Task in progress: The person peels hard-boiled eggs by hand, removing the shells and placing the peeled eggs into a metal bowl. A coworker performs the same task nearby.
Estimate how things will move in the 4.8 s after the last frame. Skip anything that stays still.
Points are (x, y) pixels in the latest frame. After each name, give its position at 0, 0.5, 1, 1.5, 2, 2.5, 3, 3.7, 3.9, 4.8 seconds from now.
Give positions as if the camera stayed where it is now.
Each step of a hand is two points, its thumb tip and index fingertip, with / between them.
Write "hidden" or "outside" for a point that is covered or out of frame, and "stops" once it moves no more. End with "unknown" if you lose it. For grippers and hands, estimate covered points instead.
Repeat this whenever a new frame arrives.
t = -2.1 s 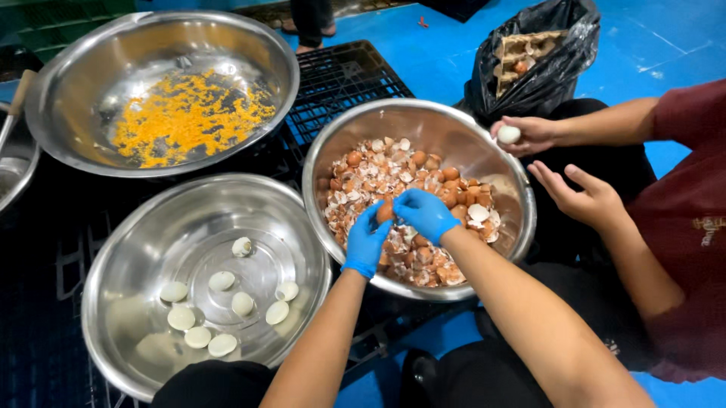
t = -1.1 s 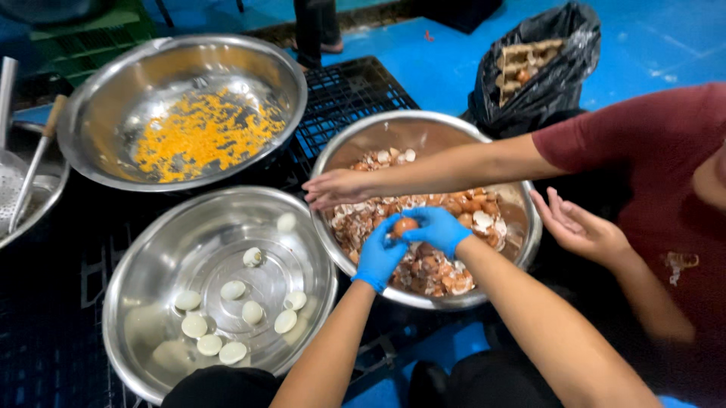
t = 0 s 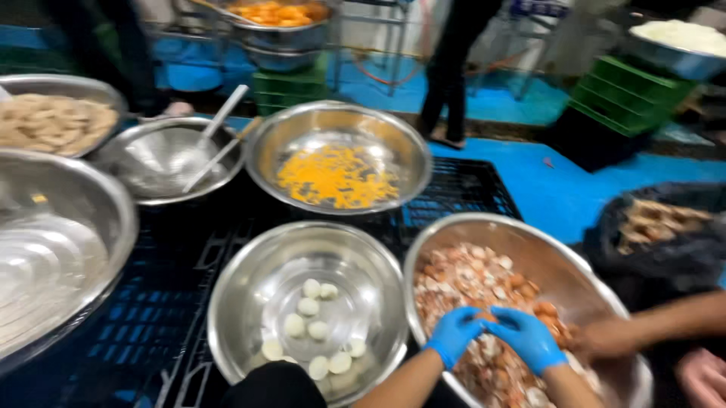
left hand: (488, 318)/(487, 310) (490, 323)/(477, 311) (485, 317)/(477, 309) (470, 316)/(470, 308) (465, 322)/(467, 302) (474, 314)/(475, 305) (477, 321)/(481, 310) (490, 325)/(483, 313) (487, 323)/(481, 312) (467, 324)/(467, 309)

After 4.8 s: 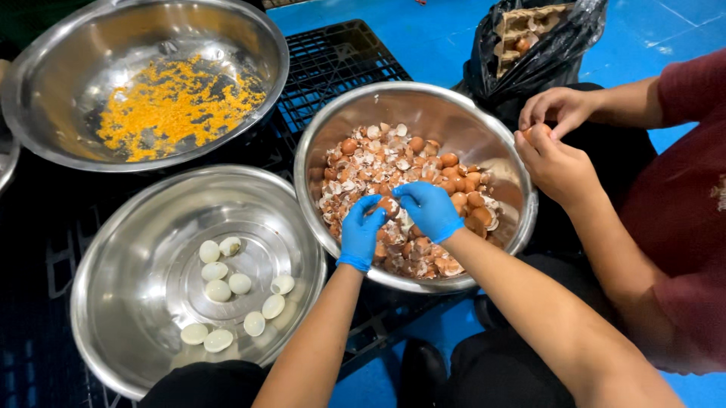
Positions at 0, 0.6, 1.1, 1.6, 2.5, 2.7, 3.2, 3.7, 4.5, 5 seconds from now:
brown hard-boiled egg: (388, 207) (385, 205) (385, 211) (389, 211) (407, 202) (402, 204) (396, 204) (389, 210) (386, 203) (386, 201)
left hand: (382, 212)/(378, 197) (384, 214)/(376, 194) (383, 208)/(384, 199) (386, 209)/(389, 198) (385, 204)/(381, 189) (397, 205)/(394, 197) (402, 207)/(400, 197) (391, 211)/(388, 201) (389, 214)/(382, 191) (386, 212)/(382, 194)
right hand: (403, 199)/(398, 193) (393, 199)/(386, 189) (390, 214)/(383, 198) (399, 199)/(395, 194) (412, 195)/(404, 189) (407, 199)/(400, 190) (407, 206)/(398, 190) (397, 212)/(388, 203) (411, 203)/(399, 186) (394, 212)/(392, 192)

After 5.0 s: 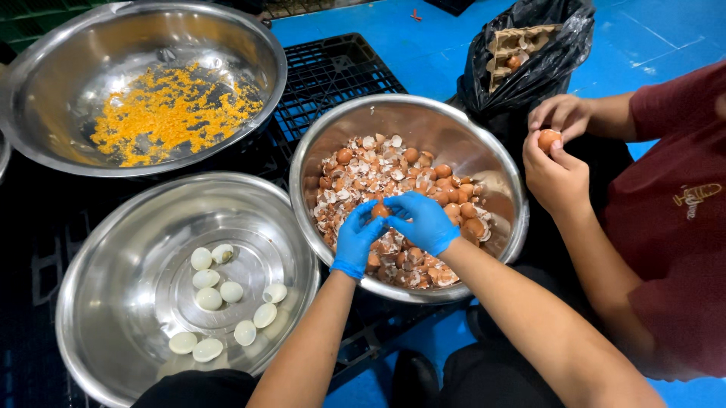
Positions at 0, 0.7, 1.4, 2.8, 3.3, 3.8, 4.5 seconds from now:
brown hard-boiled egg: (380, 211) (384, 215) (383, 215) (402, 203) (399, 202) (392, 215) (388, 216)
left hand: (380, 221)/(377, 203) (384, 225)/(381, 206) (377, 219)/(377, 203) (400, 206)/(397, 199) (398, 206)/(394, 196) (392, 220)/(391, 210) (381, 220)/(382, 203)
right hand: (388, 222)/(386, 202) (392, 229)/(397, 220) (388, 218)/(382, 203) (401, 176)/(399, 180) (403, 200)/(398, 178) (401, 215)/(396, 207) (404, 214)/(393, 200)

